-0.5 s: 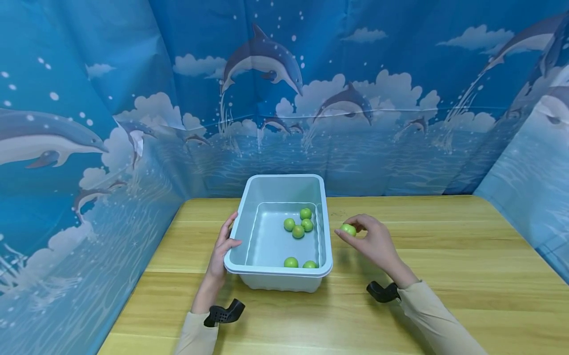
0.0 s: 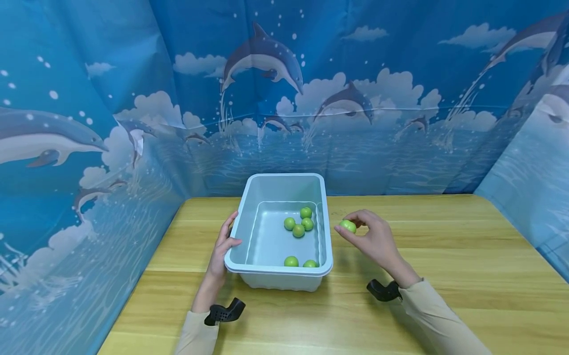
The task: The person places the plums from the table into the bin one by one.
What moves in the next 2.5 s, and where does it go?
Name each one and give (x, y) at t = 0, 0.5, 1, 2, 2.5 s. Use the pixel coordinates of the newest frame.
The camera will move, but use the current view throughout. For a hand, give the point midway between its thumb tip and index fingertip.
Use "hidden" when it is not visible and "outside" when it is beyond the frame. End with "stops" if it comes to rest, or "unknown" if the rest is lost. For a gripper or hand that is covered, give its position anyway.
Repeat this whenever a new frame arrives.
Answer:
green plum: (348, 227) (342, 226) (331, 228) (313, 231) (311, 233)
right hand: (349, 226) (343, 226) (333, 228) (315, 233) (312, 235)

